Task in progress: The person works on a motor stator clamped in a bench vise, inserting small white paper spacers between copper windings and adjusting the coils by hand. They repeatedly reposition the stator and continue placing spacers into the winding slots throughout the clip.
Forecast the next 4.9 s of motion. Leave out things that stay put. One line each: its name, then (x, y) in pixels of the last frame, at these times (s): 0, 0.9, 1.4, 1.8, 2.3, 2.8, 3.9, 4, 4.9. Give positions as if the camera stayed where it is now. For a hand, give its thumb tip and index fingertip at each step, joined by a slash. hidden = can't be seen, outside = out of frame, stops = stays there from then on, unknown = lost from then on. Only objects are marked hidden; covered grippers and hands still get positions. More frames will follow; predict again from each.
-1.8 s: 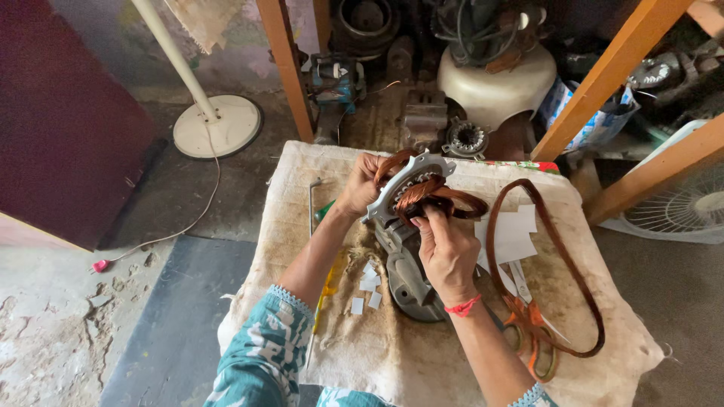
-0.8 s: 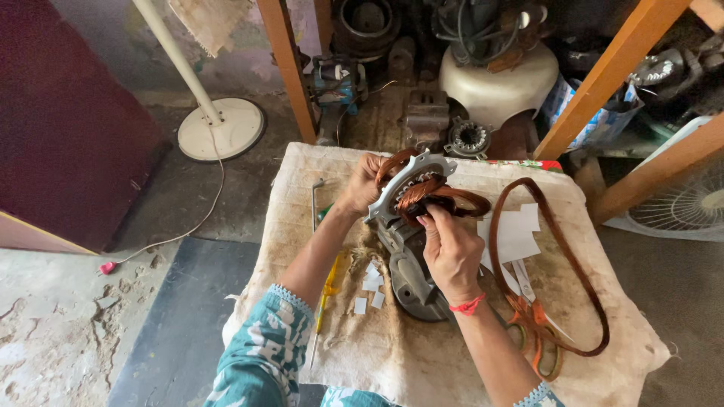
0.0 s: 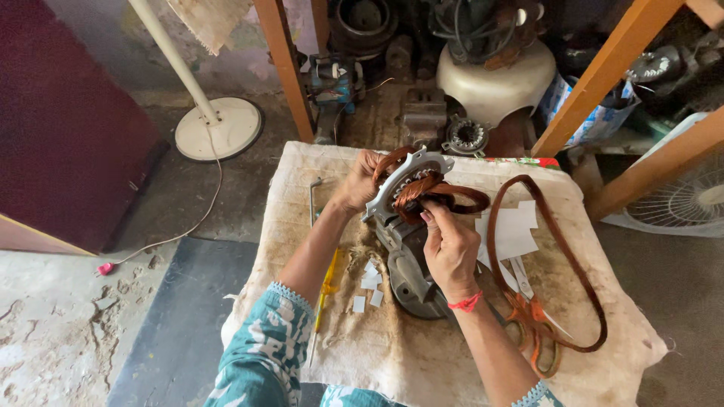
left hand: (402, 183)/(396, 184) (406, 171)/(403, 181) (404, 180)/(407, 175) (405, 177)/(406, 173) (389, 185)/(388, 184) (404, 180)/(398, 182) (404, 180)/(402, 178) (406, 180)/(399, 182) (400, 177)/(400, 173)

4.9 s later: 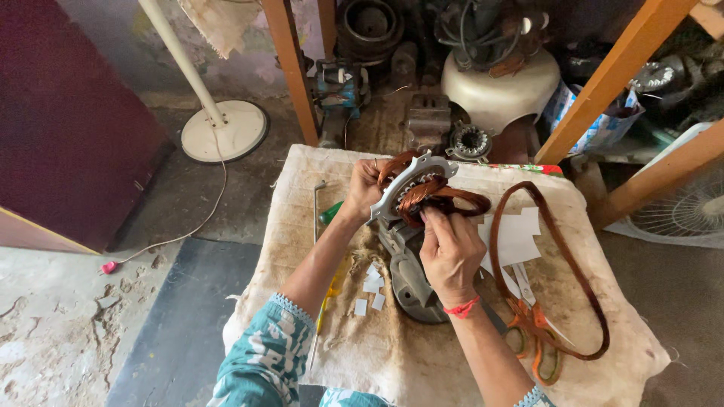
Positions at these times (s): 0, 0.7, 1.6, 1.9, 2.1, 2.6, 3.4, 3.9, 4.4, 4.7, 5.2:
left hand: (405, 182)/(405, 178) (395, 186)/(401, 187) (396, 188)/(386, 183) (409, 182)/(401, 184) (408, 179)/(403, 180) (402, 181)/(392, 185) (404, 177)/(403, 178) (404, 181)/(405, 180) (406, 180)/(402, 180) (401, 186)/(394, 186) (402, 185)/(403, 183)
right hand: (426, 215)/(427, 207) (434, 216)/(430, 206) (428, 213)/(429, 208) (425, 214)/(431, 211) (426, 213)/(430, 209) (427, 214)/(432, 211) (426, 215)/(431, 212) (430, 214)/(433, 213) (432, 212)/(437, 211) (434, 212)/(436, 210) (427, 230)/(423, 215)

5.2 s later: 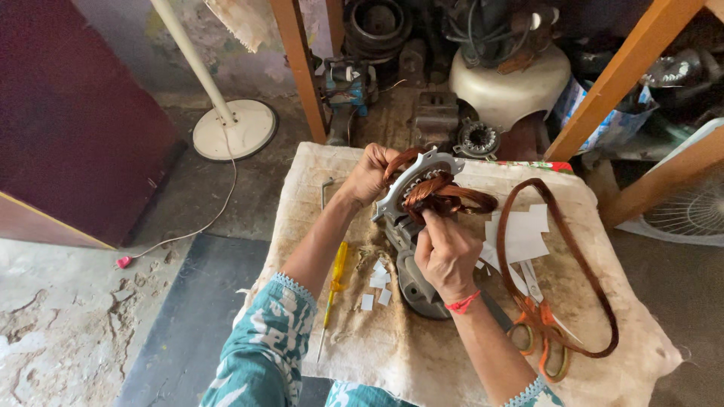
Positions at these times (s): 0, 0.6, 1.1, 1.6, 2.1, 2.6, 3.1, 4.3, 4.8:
left hand: (407, 181)/(407, 178) (397, 184)/(387, 181) (404, 181)/(389, 182) (413, 181)/(401, 180) (415, 172)/(418, 171) (414, 176)/(412, 171) (410, 179)/(416, 169) (409, 178)/(410, 173) (407, 181)/(411, 175)
right hand: (431, 224)/(427, 210) (436, 219)/(430, 205) (439, 220)/(431, 207) (424, 222)/(416, 201) (414, 232)/(419, 210) (422, 225)/(424, 209) (436, 227)/(424, 192) (447, 238)/(434, 203) (450, 227)/(429, 202)

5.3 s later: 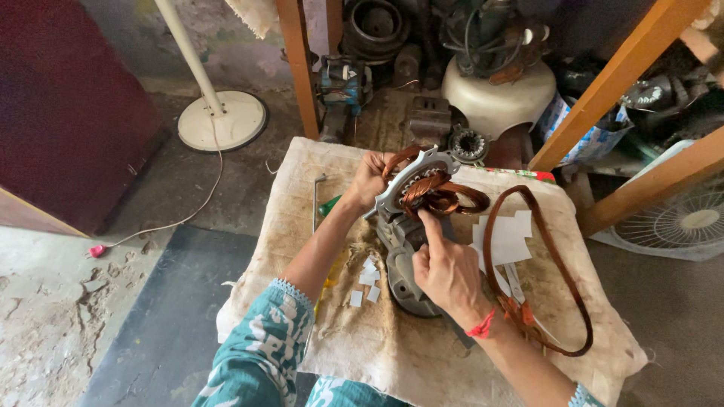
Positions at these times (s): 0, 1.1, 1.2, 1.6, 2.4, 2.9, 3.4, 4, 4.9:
left hand: (401, 181)/(408, 173) (396, 183)/(402, 178) (394, 184)/(393, 184) (404, 181)/(407, 176) (404, 178)/(406, 171) stops
right hand: (425, 247)/(427, 209) (420, 244)/(428, 203) (419, 243)/(428, 203) (413, 242)/(427, 203) (433, 228)/(427, 197) (447, 231)/(428, 201) (444, 227)/(429, 202) (432, 236)/(429, 207) (435, 230)/(435, 198)

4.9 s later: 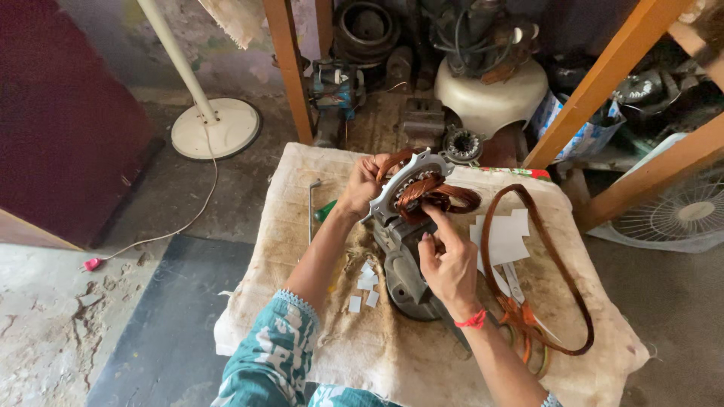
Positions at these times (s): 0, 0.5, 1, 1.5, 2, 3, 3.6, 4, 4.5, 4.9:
left hand: (389, 190)/(397, 176) (394, 191)/(399, 179) (397, 184)/(399, 176) (398, 186)/(398, 180) (394, 192)/(400, 179) (401, 181)/(402, 177) (393, 188)/(401, 180) (396, 190)/(400, 181) (400, 197)/(401, 187) (390, 193)/(401, 178)

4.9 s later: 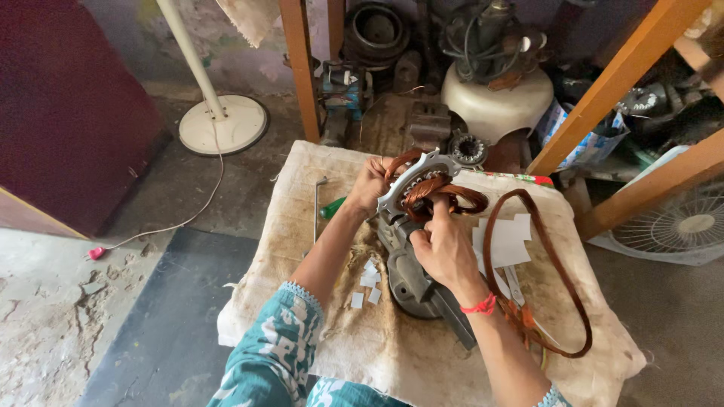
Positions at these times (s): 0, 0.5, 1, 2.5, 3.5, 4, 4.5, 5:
left hand: (396, 191)/(408, 176) (398, 189)/(408, 175) (406, 180)/(411, 172) (407, 176)/(408, 171) (409, 176)/(404, 177) (402, 182)/(404, 178) stops
right hand: (421, 231)/(431, 196) (427, 233)/(442, 206) (436, 230)/(436, 201) (435, 222)/(432, 201) (429, 228)/(423, 209) (439, 223)/(430, 203) stops

